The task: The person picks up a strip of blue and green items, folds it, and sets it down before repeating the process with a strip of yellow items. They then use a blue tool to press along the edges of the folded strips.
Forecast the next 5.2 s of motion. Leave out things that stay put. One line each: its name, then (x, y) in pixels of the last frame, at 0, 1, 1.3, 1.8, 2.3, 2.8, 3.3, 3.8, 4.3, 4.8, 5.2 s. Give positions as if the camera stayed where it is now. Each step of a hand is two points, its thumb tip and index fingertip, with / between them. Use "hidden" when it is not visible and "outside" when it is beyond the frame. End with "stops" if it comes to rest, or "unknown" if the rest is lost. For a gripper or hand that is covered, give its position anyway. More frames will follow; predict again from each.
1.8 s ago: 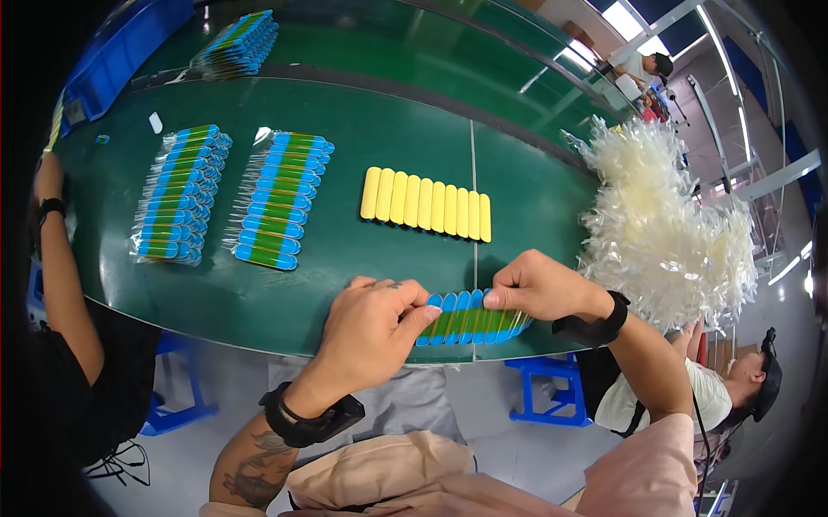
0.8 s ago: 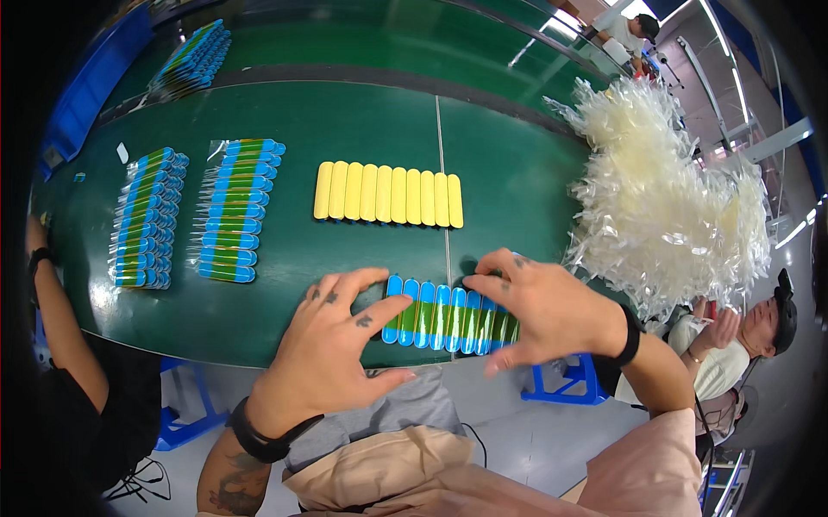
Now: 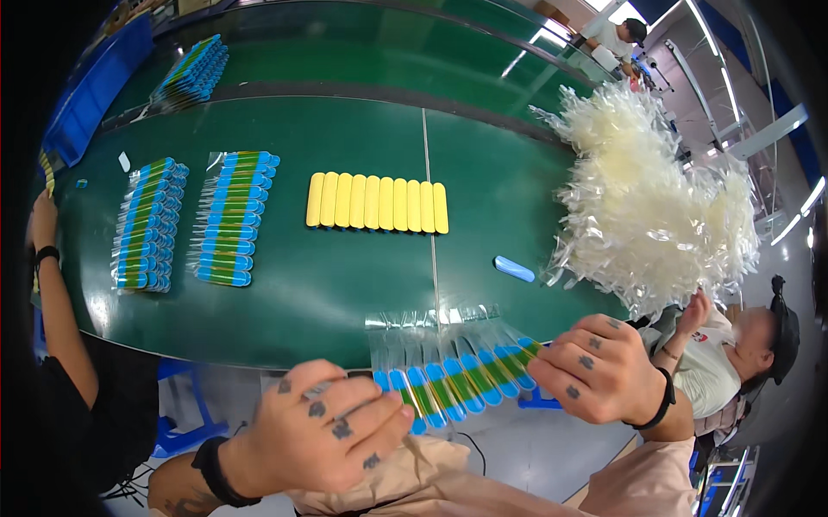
strip of blue-green items with yellow backs: (457, 385) (381, 201) (382, 203) (366, 202) stops
strip of blue-green items with yellow backs: (234, 216) (234, 216) (234, 216) (234, 216) (234, 216) (234, 216) (234, 216) (234, 216) (243, 206) (241, 204) (273, 126)
clear plastic film offcut: (433, 321) (433, 321) (433, 321) (433, 321) (718, 251) (810, 207) hidden hidden hidden hidden hidden
left hand: (381, 423)/(400, 416) (325, 241)/(346, 163) (327, 236)/(344, 164) (334, 276)/(350, 192) (325, 317)/(332, 298) (323, 324)/(324, 299) (344, 325)/(342, 296) (358, 339)/(351, 324) (355, 343)/(344, 327) (284, 323)/(272, 311) (286, 301)/(259, 265)
right hand: (549, 370)/(543, 363) (438, 246)/(440, 180) (446, 246)/(447, 183) (446, 268)/(449, 184) (395, 329)/(398, 325) unknown

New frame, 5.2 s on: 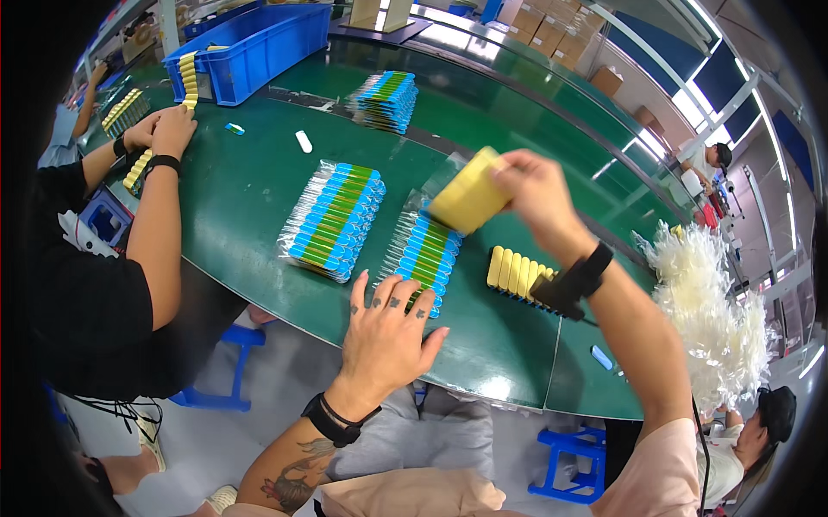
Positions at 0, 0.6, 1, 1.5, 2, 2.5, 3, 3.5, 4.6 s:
strip of blue-green items with yellow backs: (468, 191) (481, 320) (516, 330) (527, 416) (550, 389) (557, 388) (549, 382) (548, 386) (587, 391)
clear plastic film offcut: (446, 172) hidden hidden hidden (548, 367) (551, 367) (526, 356) hidden hidden
left hand: (442, 331)/(431, 296) (464, 338)/(433, 263) (485, 351)/(489, 343) (449, 426)/(484, 418) (492, 392)/(520, 382) (493, 415)/(516, 381) (498, 414)/(507, 388) (501, 409)/(510, 384) (543, 374)/(537, 368)
right hand: (495, 168)/(491, 170) (545, 312)/(524, 270) (586, 313)/(593, 296) (586, 425)/(572, 423) (581, 414)/(574, 408) (598, 370)/(605, 356) (548, 367)/(565, 361) (515, 367)/(531, 359) (617, 357)/(618, 351)

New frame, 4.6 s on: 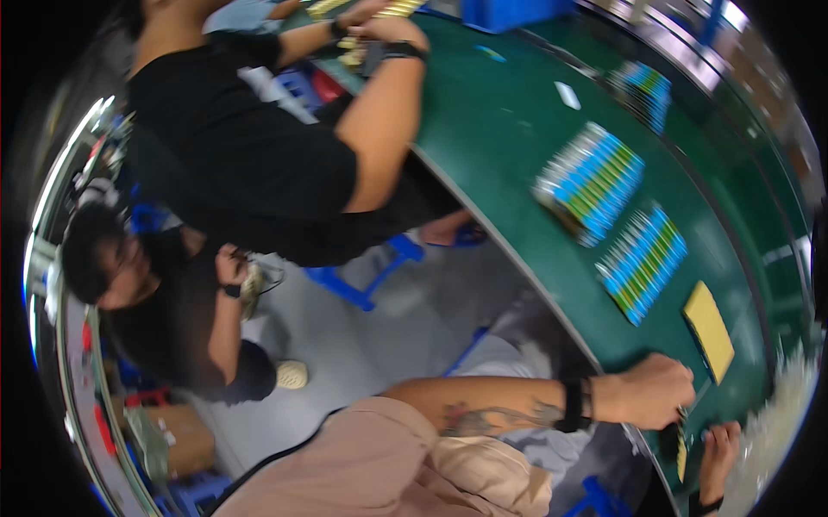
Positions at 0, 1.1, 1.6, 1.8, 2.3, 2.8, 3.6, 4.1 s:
strip of blue-green items with yellow backs: (682, 450) (690, 421) stops
left hand: (669, 412)/(667, 404) (680, 391)/(678, 382) (678, 388)/(674, 383) stops
right hand: (711, 435)/(716, 431) (683, 390)/(683, 382) (676, 397)/(678, 389) (679, 394)/(684, 383) (685, 399)/(691, 388) (682, 411)/(687, 401) (681, 414)/(688, 398) (688, 403)/(698, 393)

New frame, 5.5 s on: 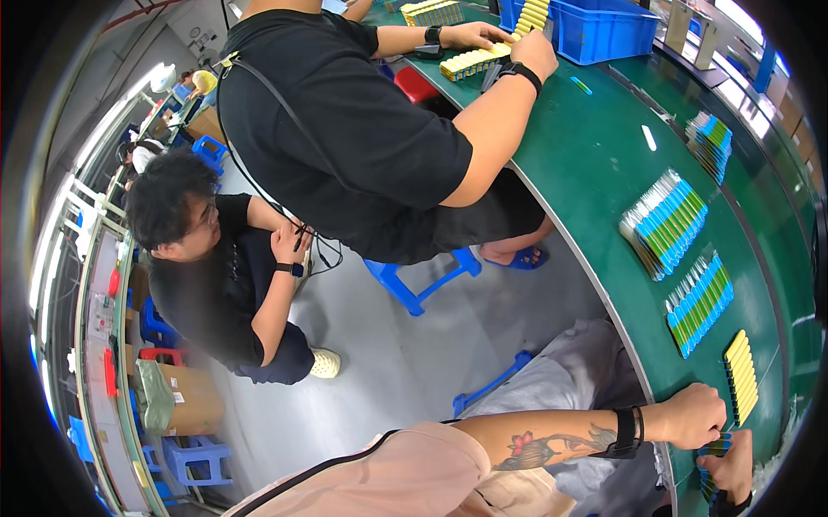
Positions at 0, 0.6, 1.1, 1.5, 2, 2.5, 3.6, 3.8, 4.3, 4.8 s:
strip of blue-green items with yellow backs: (709, 468) (709, 462) (708, 456) (710, 455) (711, 454) (710, 457) (706, 449) (701, 469) (706, 459) (724, 408)
left hand: (712, 435)/(703, 434) (709, 436)/(702, 435) (711, 431)/(699, 432) (710, 432)/(699, 433) (711, 432)/(699, 432) (709, 430)/(700, 429) (689, 438)/(704, 433) (685, 451)/(696, 451) (710, 410)/(715, 408) (738, 362)/(739, 354)
right hand: (704, 472)/(716, 457) (702, 468)/(716, 463) (701, 466)/(710, 459) (709, 467)/(712, 462) (710, 463)/(711, 468) (717, 460)/(721, 459) (706, 486)/(715, 482) (704, 503)/(712, 504) (727, 481)/(721, 479) (742, 426)/(744, 419)

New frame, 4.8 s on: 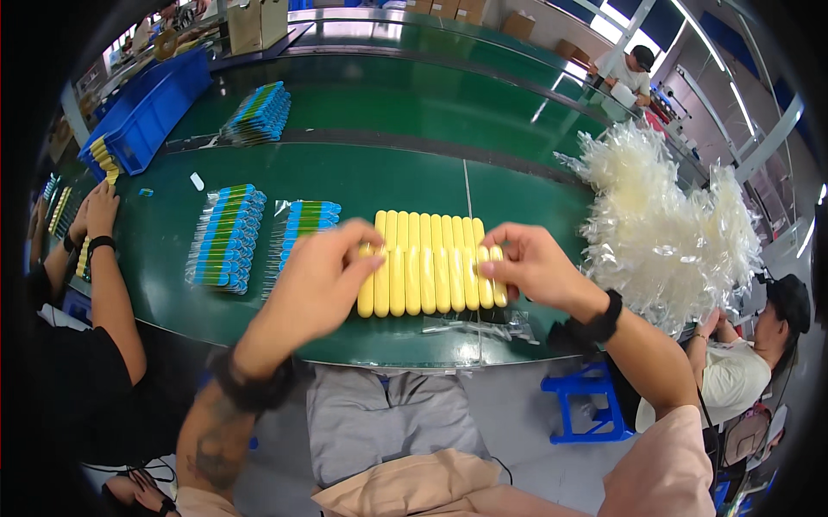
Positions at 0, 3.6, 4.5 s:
strip of blue-green items with yellow backs: (430, 280) (434, 229) (434, 229)
left hand: (369, 255)/(368, 244) (439, 314)/(437, 312) (435, 314)/(434, 314)

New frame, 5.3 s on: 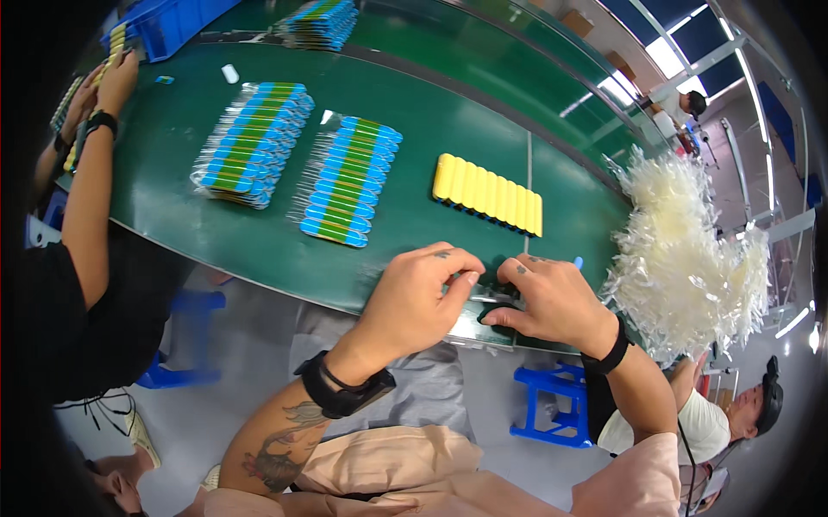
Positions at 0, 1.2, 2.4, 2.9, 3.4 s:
left hand: (471, 274)/(477, 269) (477, 262)/(474, 265) (465, 254)/(471, 247) (449, 251)/(448, 243) (479, 264)/(479, 257)
right hand: (491, 321)/(510, 280) (501, 252)/(517, 275) (478, 316)/(512, 283) (236, 449)/(225, 436) unknown

